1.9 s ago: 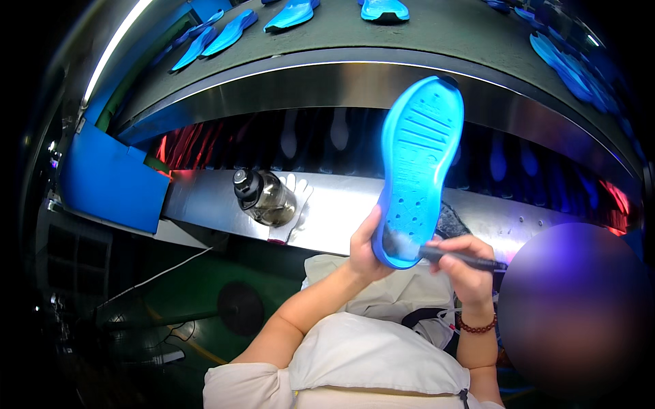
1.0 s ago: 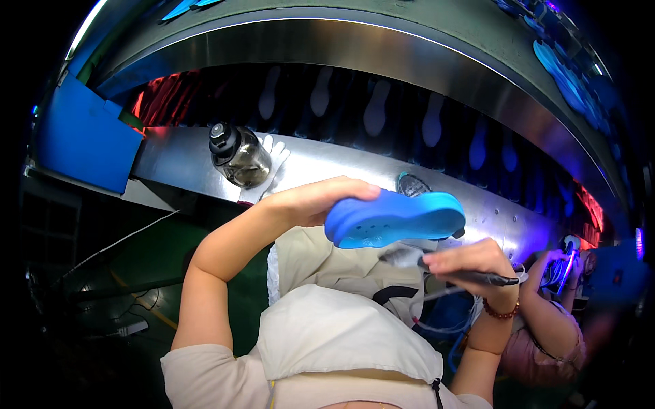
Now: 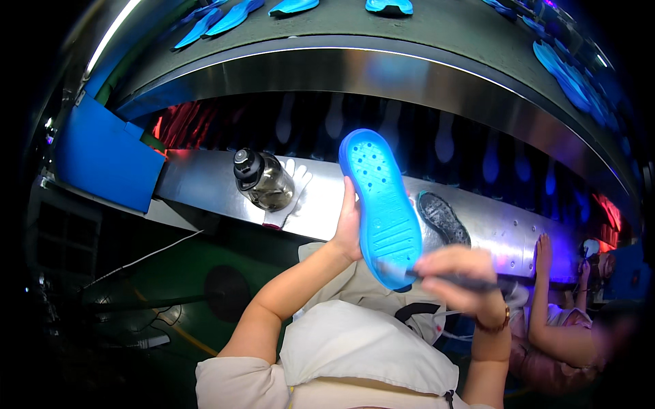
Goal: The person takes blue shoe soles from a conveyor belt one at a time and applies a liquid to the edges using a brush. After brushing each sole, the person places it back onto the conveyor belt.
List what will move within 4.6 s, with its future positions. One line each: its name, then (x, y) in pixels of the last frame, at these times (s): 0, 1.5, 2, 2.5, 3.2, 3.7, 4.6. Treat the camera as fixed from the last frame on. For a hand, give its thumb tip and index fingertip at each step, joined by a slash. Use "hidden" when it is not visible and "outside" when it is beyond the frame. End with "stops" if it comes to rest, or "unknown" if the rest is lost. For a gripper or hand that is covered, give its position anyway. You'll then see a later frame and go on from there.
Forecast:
blue shoe sole: (382, 208) (418, 151) (448, 187) (425, 239) (416, 203) (432, 182) (444, 17)
black-handled brush with tube: (440, 276) (452, 251) (454, 268) (476, 279) (471, 216) (477, 270) (465, 245)
left hand: (342, 176)/(398, 179) (364, 164)/(412, 162) (402, 168)/(435, 185) (421, 212)/(425, 229) (393, 187)/(419, 200) (394, 164)/(418, 169) (442, 23)/(450, 31)
right hand: (429, 276)/(426, 267) (439, 269)/(442, 255) (443, 279)/(442, 267) (461, 285)/(453, 275) (471, 209)/(468, 201) (483, 267)/(472, 263) (472, 244)/(464, 237)

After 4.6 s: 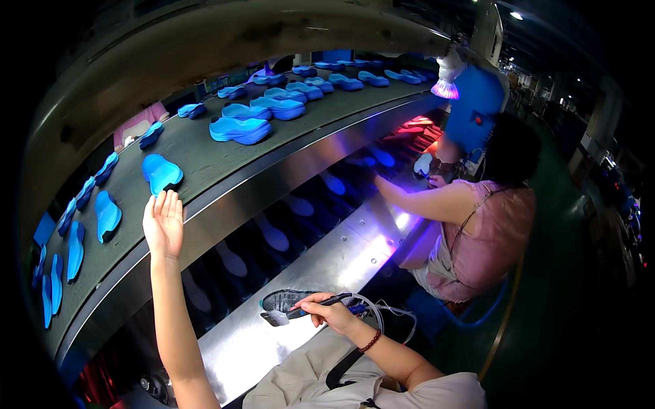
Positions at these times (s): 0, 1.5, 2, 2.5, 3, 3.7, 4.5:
black-handled brush with tube: (302, 310) (307, 307) (307, 305) (314, 302) (325, 291) (341, 278) (315, 300)
blue shoe sole: (239, 128) (239, 128) (239, 128) (239, 128) (239, 128) (230, 218) (249, 361)
left hand: (152, 196)/(165, 189) (160, 191)/(171, 185) (163, 189)/(173, 183) (173, 185)/(181, 181) (269, 146)/(247, 123) (222, 279)/(226, 252) (242, 348)/(253, 340)
right hand: (304, 305)/(296, 307) (306, 301)/(299, 304) (307, 299)/(300, 303) (316, 295)/(310, 298) (320, 287)/(314, 288) (338, 279)/(332, 273) (310, 299)/(304, 295)

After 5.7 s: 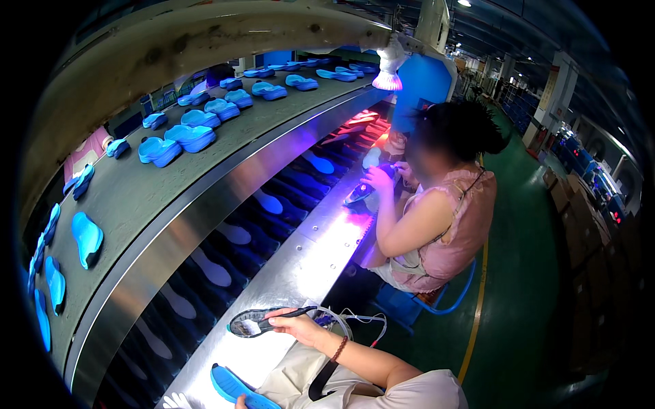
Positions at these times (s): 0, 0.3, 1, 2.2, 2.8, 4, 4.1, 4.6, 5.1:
black-handled brush with tube: (278, 319) (278, 318) (219, 328) (212, 364) (242, 381) (243, 378) (254, 381) (246, 364) (227, 373)
blue shoe sole: (242, 391) (232, 382) (228, 357) (212, 364) (180, 367) (235, 366) (239, 375) (221, 380) (219, 370)
left hand: (232, 383)/(240, 372) (227, 389)/(235, 376) (184, 369)/(218, 339) (166, 379)/(194, 347) (146, 393)/(167, 352) (199, 377)/(227, 368) (201, 380)/(228, 371) (175, 394)/(202, 384) (175, 380)/(198, 352)
right hand: (272, 320)/(266, 316) (273, 319)/(266, 316) (220, 325)/(212, 322) (218, 374)/(207, 372) (245, 386)/(230, 383) (257, 390)/(239, 389) (263, 387)/(247, 389) (254, 369)/(239, 366) (230, 379)/(222, 375)

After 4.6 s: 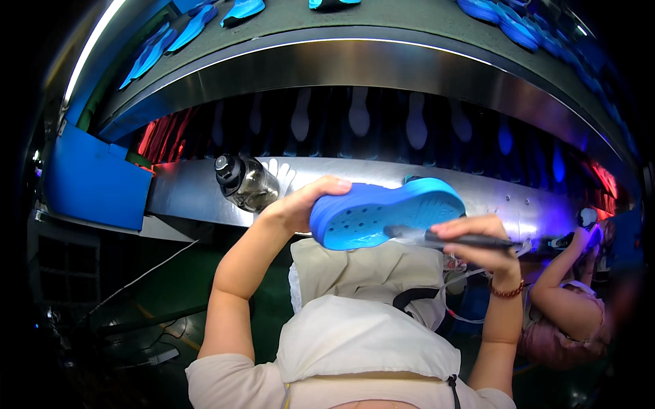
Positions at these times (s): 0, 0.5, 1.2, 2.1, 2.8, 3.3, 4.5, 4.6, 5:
black-handled brush with tube: (450, 238) (416, 220) (429, 259) (443, 236) (447, 239) (429, 247) (434, 241) (441, 243) (440, 265)
blue shoe sole: (387, 214) (378, 200) (359, 175) (399, 157) (393, 159) (392, 137) (403, 127) (405, 127) (435, 193)
left hand: (345, 181)/(371, 199) (336, 166)/(391, 171) (309, 146)/(377, 143) (354, 181)/(402, 163) (335, 204)/(380, 147) (317, 165)/(385, 148) (326, 131)/(395, 132) (326, 126)/(395, 132) (398, 146)/(428, 178)
right hand: (448, 249)/(444, 233) (409, 227)/(407, 216) (427, 257)/(422, 245) (458, 235)/(448, 224) (463, 240)/(453, 228) (427, 257)/(431, 240) (431, 251)/(428, 231) (431, 256)/(427, 239) (438, 271)/(427, 259)

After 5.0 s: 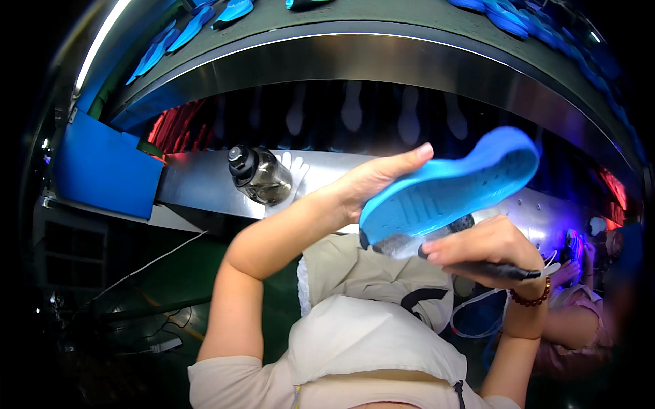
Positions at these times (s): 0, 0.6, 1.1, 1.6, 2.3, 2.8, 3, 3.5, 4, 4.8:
black-handled brush with tube: (455, 261) (493, 238) (474, 204) (533, 197) (499, 129) (498, 127) (500, 126) (505, 129) stops
blue shoe sole: (450, 191) (420, 211) (429, 188) (432, 50) outside stops
left hand: (419, 141)/(446, 175) (413, 174)/(429, 199) (404, 162)/(431, 180) (369, 21)/(442, 38) outside (426, 8)/outside (438, 9)/(406, 10) (416, 2)/(398, 2) (387, 7)/(384, 11) (391, 5)/(386, 12)
right hand: (453, 267)/(444, 255) (482, 250)/(472, 231) (464, 193)/(469, 181) (543, 192)/(530, 179) (484, 115)/(519, 92) (490, 117)/(520, 91) (491, 119)/(524, 94) (496, 119)/(527, 96) stops

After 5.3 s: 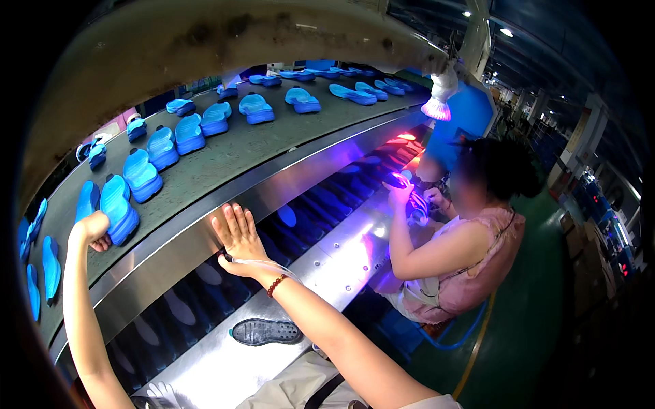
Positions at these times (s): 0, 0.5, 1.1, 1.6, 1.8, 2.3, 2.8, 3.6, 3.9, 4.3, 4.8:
black-handled brush with tube: (225, 256) (229, 254) (229, 254) (227, 252) (235, 250) (236, 250) (247, 246) (236, 252) (231, 255) (225, 258) (234, 275)
blue shoe sole: (118, 207) (118, 207) (118, 207) (118, 207) (118, 207) (118, 207) (116, 203) (108, 181) (135, 155) (178, 147) (138, 262)
left hand: (106, 225)/(111, 235) (102, 220)/(103, 231) (98, 216)/(97, 211) (96, 219)/(95, 212) (100, 217)/(97, 213) (108, 227)/(108, 215) (146, 221)/(125, 205) (117, 192)/(120, 178) (134, 172)/(142, 162) (178, 158)/(181, 150) (105, 297)/(109, 282)
right hand: (221, 251)/(215, 215) (224, 249)/(218, 214) (224, 247)/(216, 212) (223, 245)/(216, 210) (227, 244)/(220, 208) (231, 243)/(225, 207) (239, 242)/(238, 204) (221, 257)/(210, 220) unknown

